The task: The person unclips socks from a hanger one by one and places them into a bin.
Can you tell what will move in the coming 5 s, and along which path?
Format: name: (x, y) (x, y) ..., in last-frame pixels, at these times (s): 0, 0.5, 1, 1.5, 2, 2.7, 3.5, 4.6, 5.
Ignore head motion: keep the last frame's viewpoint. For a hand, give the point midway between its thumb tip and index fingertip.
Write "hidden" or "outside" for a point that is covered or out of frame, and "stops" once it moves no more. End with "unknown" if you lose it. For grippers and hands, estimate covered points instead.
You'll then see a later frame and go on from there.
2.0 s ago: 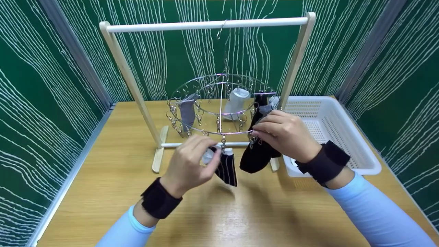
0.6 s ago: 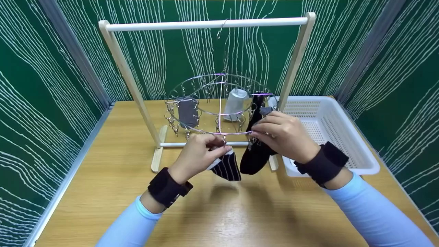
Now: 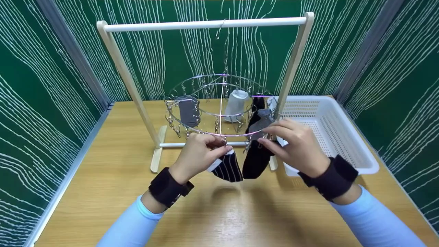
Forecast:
black sock with white stripes: (227, 167) (228, 166) (227, 167) (227, 168) (227, 170) (231, 170) (267, 186) (324, 117) (312, 118)
right hand: (269, 136) (257, 160) (241, 169) (238, 172) (238, 174) (243, 180) (260, 171) (330, 111) (334, 111)

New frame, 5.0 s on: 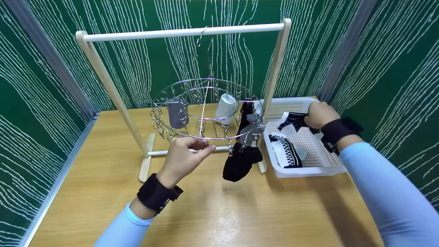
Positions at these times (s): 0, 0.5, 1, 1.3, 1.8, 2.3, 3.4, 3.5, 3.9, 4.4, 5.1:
black sock with white stripes: (294, 121) (289, 134) (290, 152) stops
plain black sock: (240, 162) (240, 162) (240, 162) (240, 162) (240, 162) (240, 162) (240, 162) (240, 162) (240, 162) (240, 162) (223, 167)
left hand: (221, 146) (222, 146) (221, 146) (220, 146) (221, 146) (219, 146) (209, 150) (207, 151) (206, 154) (231, 152) (232, 151)
right hand: (317, 112) (303, 138) (294, 150) (292, 138) (287, 121) (269, 123) (260, 132) (260, 132) (256, 132) (252, 132) (247, 135)

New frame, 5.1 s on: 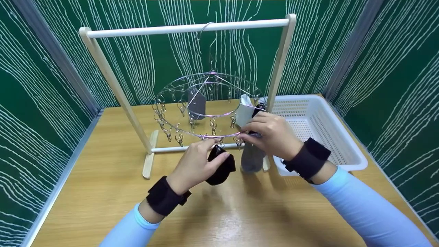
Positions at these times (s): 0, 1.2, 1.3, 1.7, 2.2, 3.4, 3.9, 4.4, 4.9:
plain black sock: (222, 167) (222, 170) (220, 171) (220, 174) (222, 172) (223, 169) (224, 172) (223, 174) (229, 176)
right hand: (249, 134) (248, 136) (248, 136) (248, 136) (257, 142) (233, 167) (233, 169) (232, 172) (239, 174)

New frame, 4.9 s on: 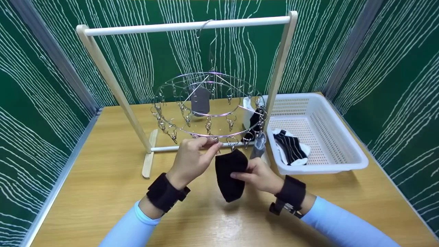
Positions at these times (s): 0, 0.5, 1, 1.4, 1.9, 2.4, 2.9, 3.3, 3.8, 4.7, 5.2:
plain black sock: (230, 176) (248, 167) (276, 142) (293, 122) (300, 116) (302, 127) (290, 145) (291, 148) (289, 153) stops
left hand: (229, 144) (228, 143) (228, 143) (227, 143) (227, 144) (227, 144) (226, 143) (224, 144) (221, 145) (216, 150) (229, 147)
right hand: (240, 173) (258, 163) (284, 143) (302, 124) (310, 116) (313, 121) (303, 140) (297, 144) (281, 126) (268, 119) (268, 121)

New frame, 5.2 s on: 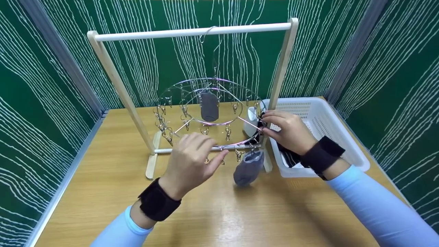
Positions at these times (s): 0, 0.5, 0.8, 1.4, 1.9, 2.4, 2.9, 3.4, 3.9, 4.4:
gray ankle sock: (248, 169) (248, 169) (248, 169) (248, 169) (248, 169) (248, 169) (217, 175) (217, 172) stops
left hand: (231, 149) (225, 143) (212, 143) (198, 137) (201, 136) (222, 152) (227, 154) stops
right hand: (270, 124) (266, 128) (261, 131) (257, 136) (255, 138) (255, 137) (255, 137) (255, 137) (256, 138) (249, 164)

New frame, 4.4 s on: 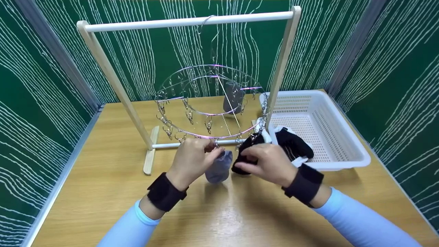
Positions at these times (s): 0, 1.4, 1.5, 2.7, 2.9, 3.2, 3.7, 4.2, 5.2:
gray ankle sock: (219, 167) (221, 169) (221, 169) (247, 171) (257, 163) (273, 147) (292, 127) (302, 124) (287, 135)
right hand: (248, 159) (235, 166) (235, 167) (258, 160) (266, 151) (286, 134) (304, 113) (312, 110) (301, 137)

